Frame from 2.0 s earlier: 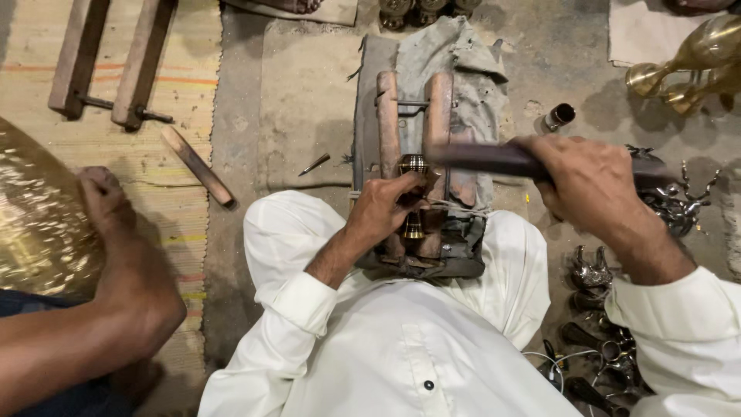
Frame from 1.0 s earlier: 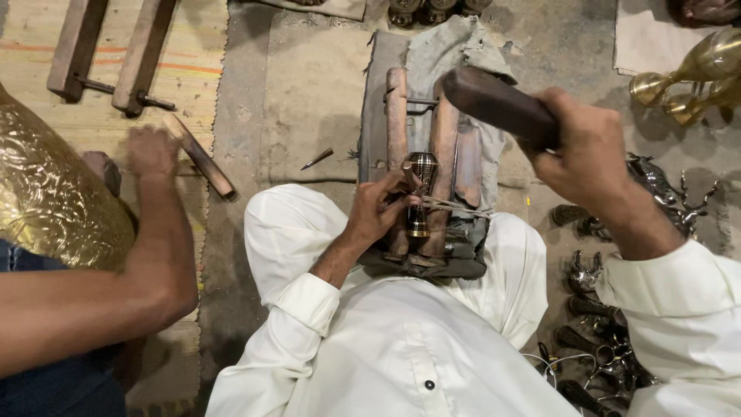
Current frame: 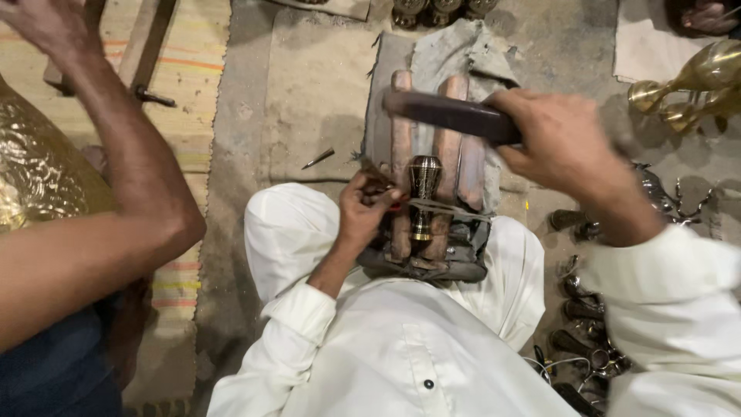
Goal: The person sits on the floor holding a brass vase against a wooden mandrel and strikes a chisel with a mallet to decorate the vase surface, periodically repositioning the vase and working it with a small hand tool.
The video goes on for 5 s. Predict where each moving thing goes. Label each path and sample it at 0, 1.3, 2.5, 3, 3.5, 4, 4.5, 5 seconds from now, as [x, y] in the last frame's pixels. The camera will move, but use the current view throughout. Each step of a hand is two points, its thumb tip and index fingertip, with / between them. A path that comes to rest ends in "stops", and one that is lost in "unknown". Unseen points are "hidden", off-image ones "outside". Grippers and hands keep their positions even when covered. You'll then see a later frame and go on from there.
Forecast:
dark wooden mallet stick: [492, 123] [512, 169] [460, 164] [444, 142] [502, 158] [541, 175] [555, 140] [545, 159]
small metal chisel: [380, 180] [433, 182] [383, 188] [386, 191] [440, 185] [443, 186] [435, 183] [418, 186]
left hand: [400, 188]/[392, 178] [430, 203]/[429, 171] [392, 208]/[384, 192] [402, 205]/[396, 185] [440, 205]/[438, 177] [435, 203]/[439, 176] [432, 203]/[429, 175] [421, 201]/[414, 177]
right hand: [493, 143]/[497, 113] [504, 194]/[513, 162] [448, 189]/[457, 156] [425, 174]/[423, 157] [491, 189]/[495, 159] [551, 196]/[542, 162] [559, 173]/[561, 141] [552, 179]/[548, 149]

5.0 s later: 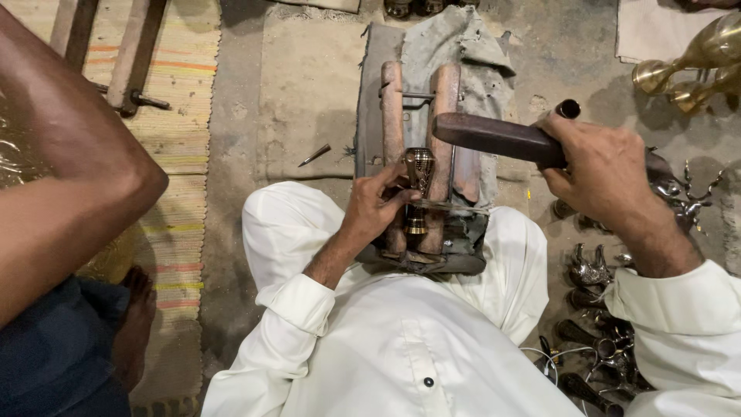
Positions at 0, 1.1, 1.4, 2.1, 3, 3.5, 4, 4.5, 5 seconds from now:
dark wooden mallet stick: [542, 146] [539, 112] [527, 111] [561, 98] [497, 145] [438, 130] [466, 140] [508, 159] [501, 185]
small metal chisel: [413, 178] [405, 176] [404, 177] [405, 177] [376, 151] [365, 166] [420, 172] [428, 173] [440, 176]
grey cord strap: [435, 205] [435, 205] [435, 205] [435, 205] [418, 169] [405, 180] [439, 187] stops
left hand: [416, 194]/[409, 170] [413, 193]/[408, 176] [414, 194]/[408, 181] [413, 194]/[410, 180] [385, 165]/[371, 148] [374, 186]/[366, 169] [427, 195]/[422, 169] [431, 193]/[426, 165] [440, 198]/[435, 170]
right hand: [550, 166]/[545, 135] [525, 119]/[507, 107] [523, 116]/[506, 103] [527, 117]/[515, 99] [470, 168]/[477, 151] [418, 167]/[423, 148] [447, 167]/[449, 150] [499, 192]/[510, 163] [496, 215]/[501, 189]

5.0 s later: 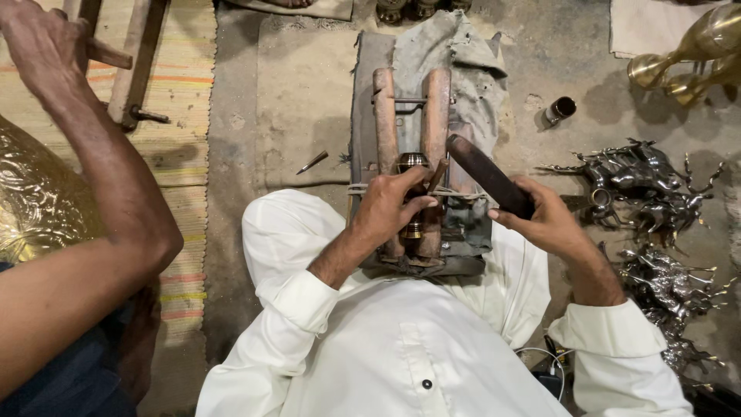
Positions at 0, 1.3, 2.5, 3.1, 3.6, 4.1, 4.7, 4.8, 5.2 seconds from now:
dark wooden mallet stick: [498, 185] [549, 190] hidden hidden hidden hidden hidden hidden hidden
small metal chisel: [435, 180] [405, 168] [385, 260] [378, 251] [368, 247] hidden hidden hidden hidden
small engraved dark brass vase: [412, 195] [412, 195] [410, 192] [558, 234] [597, 311] hidden hidden hidden hidden
grey cord strap: [440, 193] [440, 193] [392, 251] [427, 237] [433, 229] [422, 225] [387, 232] [385, 230] [422, 227]
left hand: [436, 201]/[430, 173] [411, 186]/[406, 167] [395, 268]/[401, 248] [388, 257]/[391, 242] [383, 252]/[380, 238] [368, 250]/[361, 239] [329, 252]/[327, 247] [328, 249]/[326, 245] [368, 251]/[368, 242]
right hand: [494, 216]/[499, 190] [538, 213]/[552, 186] [405, 242]/[399, 213] [589, 261]/[584, 244] [598, 302]/[609, 289] [700, 344]/[712, 354] [738, 388]/outside [738, 393]/outside outside

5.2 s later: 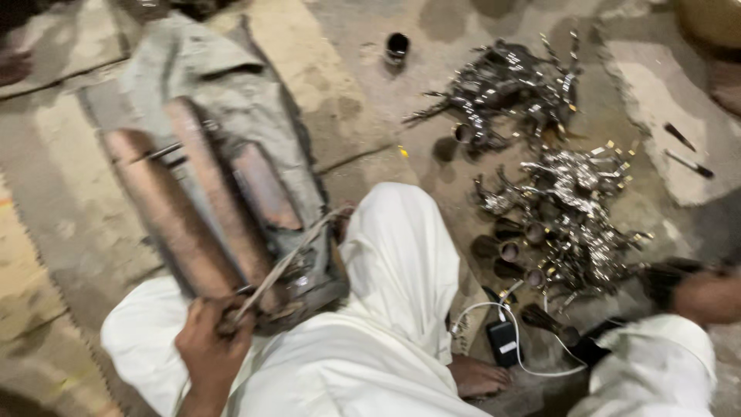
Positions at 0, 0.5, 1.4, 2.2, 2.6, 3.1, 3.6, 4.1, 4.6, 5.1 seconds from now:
small metal chisel: hidden [247, 308] hidden hidden [235, 287] [224, 287] [184, 225] [182, 257] [200, 259] [201, 262]
small dark striped brass vase: [677, 287] [589, 149] [353, 121] [218, 256] stops
small dark brass vase: [674, 271] [591, 121] [309, 122] stops
grey cord strap: [278, 266] [284, 267] [279, 279] [249, 319] [241, 283] [246, 285] [211, 231] [215, 249] stops
left hand: [246, 311]/[238, 304] [265, 299]/[253, 294] [280, 295]/[267, 287] [280, 308]/[263, 296] [255, 282]/[240, 273] [237, 292]/[226, 283] [198, 226]/[183, 220] [197, 255]/[192, 249] [213, 255]/[203, 254] [212, 257]/[202, 258]
right hand: [687, 264]/[707, 264] [625, 144]/[636, 140] [348, 103]/[353, 78] [273, 290]/[248, 272] [303, 263]/[296, 244] [327, 246]/[330, 234] [307, 186]/[301, 171] [341, 218]/[329, 193] [334, 177]/[328, 171] [336, 187]/[337, 173]

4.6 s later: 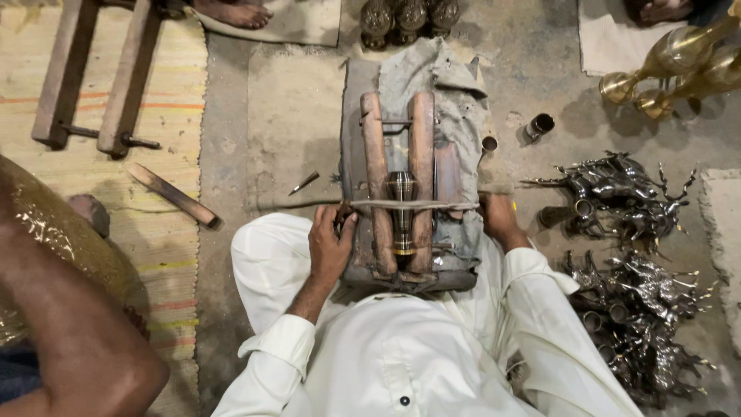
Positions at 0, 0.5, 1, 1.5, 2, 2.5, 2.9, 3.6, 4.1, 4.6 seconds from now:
dark wooden mallet stick: hidden hidden hidden hidden hidden hidden [538, 306] [502, 215] [514, 186] [534, 166]
small metal chisel: [343, 212] [342, 215] [342, 210] [364, 180] [335, 198] [338, 201] [367, 203] [431, 190] stops
grey cord strap: [408, 205] [408, 205] [408, 205] [406, 188] [430, 201] stops
left hand: [355, 213]/[345, 209] [353, 214]/[342, 212] [355, 212]/[347, 203] [368, 185]/[361, 176] [337, 208]/[334, 193] [353, 218]/[345, 198] [376, 225]/[373, 205] [427, 213]/[420, 193] stops
right hand: [466, 197]/[461, 191] [460, 206]/[463, 196] [498, 195]/[499, 186] [440, 194]/[442, 185] [537, 237]/[539, 227] [498, 313]/[522, 288] [525, 298]/[528, 288] [496, 246]/[502, 229] [531, 210]/[524, 180] [529, 203]/[531, 178]

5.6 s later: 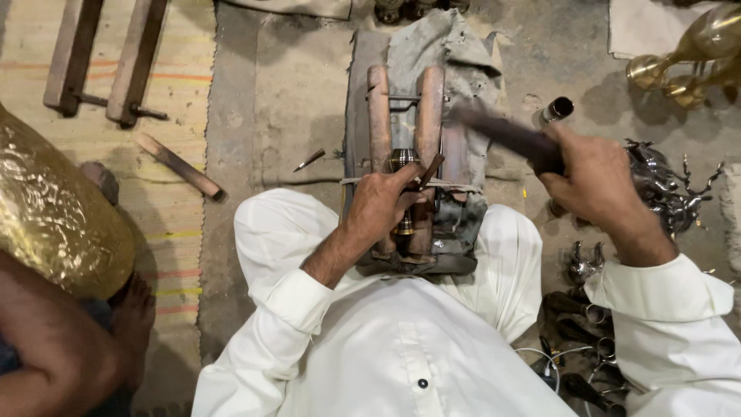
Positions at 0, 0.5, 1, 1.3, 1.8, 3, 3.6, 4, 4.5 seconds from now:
dark wooden mallet stick: [535, 148] [541, 137] [534, 147] [509, 123] [511, 117] [506, 111] [419, 126] [471, 139] [543, 167]
small metal chisel: [430, 173] [424, 175] [410, 177] [412, 177] [408, 178] [379, 169] [353, 187] [417, 181] [432, 173]
left hand: [424, 195]/[419, 174] [421, 201]/[416, 175] [410, 198]/[404, 170] [415, 199]/[405, 171] [413, 200]/[407, 173] [393, 191]/[385, 174] [369, 207]/[362, 187] [425, 198]/[417, 166] [428, 196]/[423, 177]
right hand: [544, 175]/[540, 150] [538, 172]/[540, 135] [531, 154]/[523, 136] [527, 140]/[517, 117] [521, 138]/[510, 109] [496, 145]/[505, 114] [407, 168]/[404, 149] [452, 162]/[453, 146] [542, 184]/[530, 153]

